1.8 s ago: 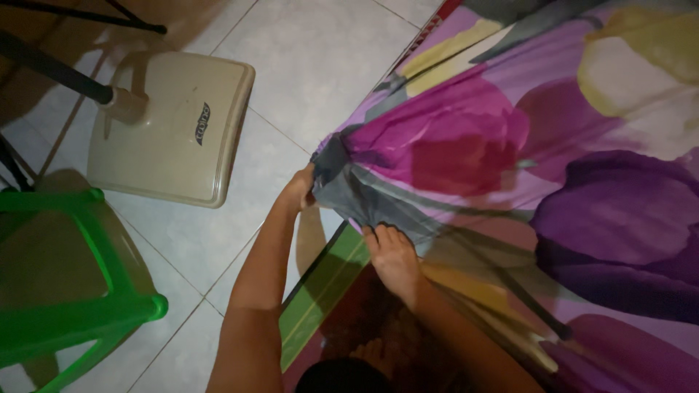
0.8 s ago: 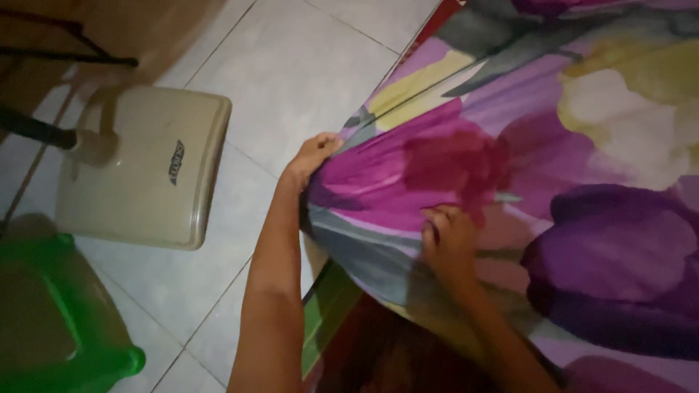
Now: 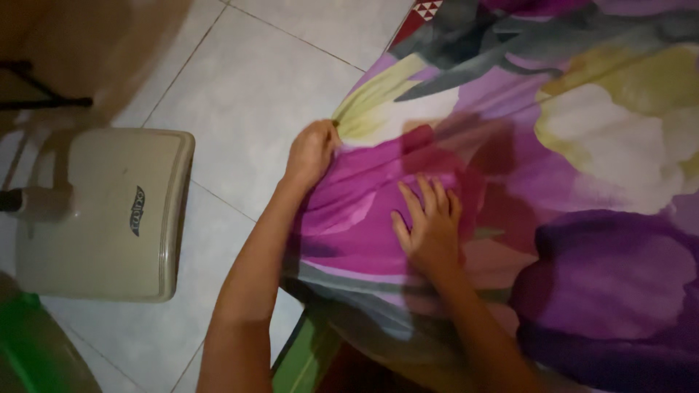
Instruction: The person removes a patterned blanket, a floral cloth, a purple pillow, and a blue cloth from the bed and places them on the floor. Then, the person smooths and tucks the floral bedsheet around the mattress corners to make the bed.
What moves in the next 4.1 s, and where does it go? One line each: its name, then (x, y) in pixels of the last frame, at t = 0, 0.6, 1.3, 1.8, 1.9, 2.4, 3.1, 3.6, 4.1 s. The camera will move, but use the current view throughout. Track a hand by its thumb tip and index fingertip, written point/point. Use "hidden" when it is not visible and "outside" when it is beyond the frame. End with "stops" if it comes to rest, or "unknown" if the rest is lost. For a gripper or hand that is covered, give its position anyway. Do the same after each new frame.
purple floral bedsheet: (524, 196) (527, 211) (533, 204) (517, 203) (514, 201) (511, 210) (511, 210) (510, 211) (591, 226)
left hand: (326, 133)/(330, 131) (360, 124)/(347, 101) (365, 270)/(345, 244) (277, 234)/(274, 239) (276, 237)/(275, 244) (328, 274)/(333, 281) (275, 255)/(300, 245) (309, 239)/(319, 227) (352, 267)/(343, 240)
right hand: (394, 216)/(404, 184) (468, 173)/(491, 153) (432, 322)/(430, 285) (425, 321)/(429, 289) (429, 321)/(431, 291) (416, 348)/(408, 336) (419, 316)/(417, 309) (432, 304)/(433, 296) (485, 296)/(482, 255)

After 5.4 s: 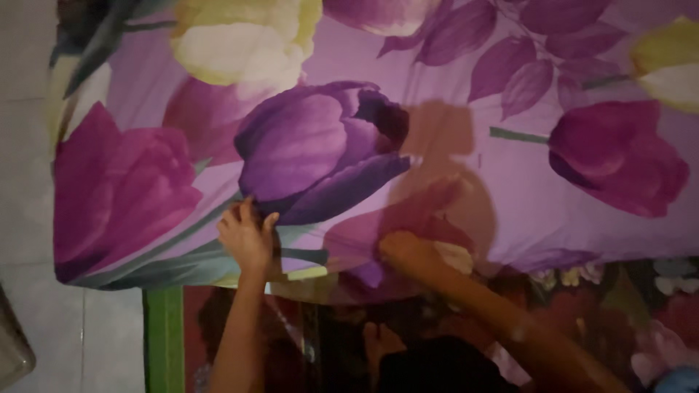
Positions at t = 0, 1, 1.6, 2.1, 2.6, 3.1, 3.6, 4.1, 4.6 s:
purple floral bedsheet: (377, 136) (405, 124) (362, 117) (383, 103) (420, 96) (416, 96) (412, 101) (436, 105) (413, 111)
left hand: (274, 213)/(247, 198) (367, 256)/(358, 233) (386, 266)/(392, 261) (362, 251)/(380, 239) (355, 239)/(369, 226) (374, 212)/(393, 200) (358, 229)/(368, 217) (318, 252)/(334, 227) (310, 240)/(311, 234)
right hand: (376, 255)/(375, 249) (494, 193)/(510, 176) (466, 188)/(487, 166) (540, 197)/(555, 195) (543, 197)/(534, 193) (581, 196)/(573, 200) (573, 197)/(560, 189) (616, 207)/(585, 185) (579, 199)/(558, 188)

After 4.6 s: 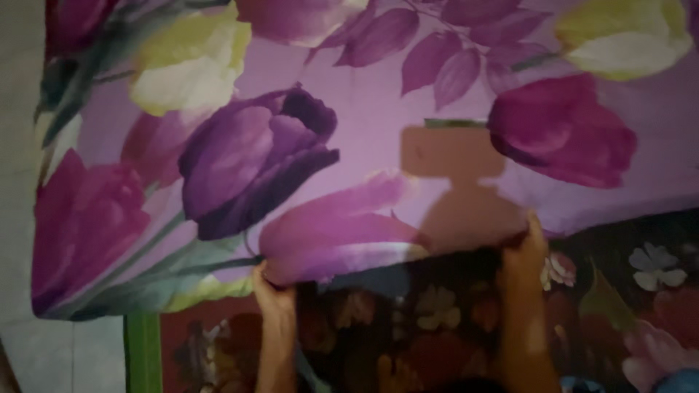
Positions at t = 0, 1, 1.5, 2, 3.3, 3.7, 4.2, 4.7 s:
purple floral bedsheet: (366, 131) (362, 138) (368, 140) (340, 134) (374, 88) stops
left hand: (263, 264)/(266, 257) (297, 281)/(317, 264) (375, 319)/(385, 308) (317, 238)/(305, 208) (24, 189)/outside unknown
right hand: (535, 215)/(517, 203) (327, 226)/(330, 191) (322, 229)/(323, 196) (320, 236)/(319, 199) (43, 216)/(30, 150) unknown

